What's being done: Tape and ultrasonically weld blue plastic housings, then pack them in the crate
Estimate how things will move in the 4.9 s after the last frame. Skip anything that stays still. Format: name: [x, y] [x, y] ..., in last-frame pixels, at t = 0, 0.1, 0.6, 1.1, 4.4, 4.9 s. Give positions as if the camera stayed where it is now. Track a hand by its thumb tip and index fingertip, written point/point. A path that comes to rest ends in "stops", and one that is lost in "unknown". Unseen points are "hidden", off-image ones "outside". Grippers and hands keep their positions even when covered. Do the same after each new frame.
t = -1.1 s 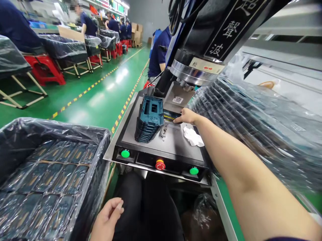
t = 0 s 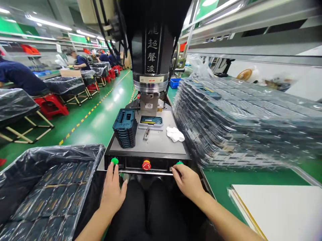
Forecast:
right hand: [172, 168]/[172, 171] [175, 169]/[175, 172] [164, 144]/[164, 138] [149, 126]/[152, 124] [171, 172]/[169, 175] [171, 173]/[170, 176]

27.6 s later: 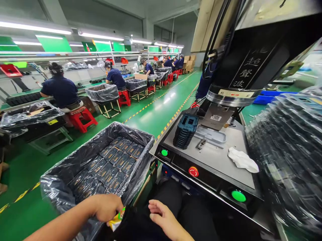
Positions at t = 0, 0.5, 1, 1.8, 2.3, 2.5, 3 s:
small yellow packet: [116, 219] [141, 189] [173, 210] [171, 211] [171, 210] [172, 211] [174, 212]
left hand: [110, 220]/[114, 226] [134, 193]/[136, 199] [165, 206]/[166, 199] [164, 205]/[169, 205] [164, 203]/[171, 207] [165, 205]/[171, 207] [168, 205]/[168, 208]
right hand: [151, 217]/[148, 203] [157, 197]/[150, 193] [178, 200]/[178, 201] [176, 206]/[176, 204] [170, 212]/[174, 200] [172, 213]/[175, 203] [175, 212]/[177, 207]

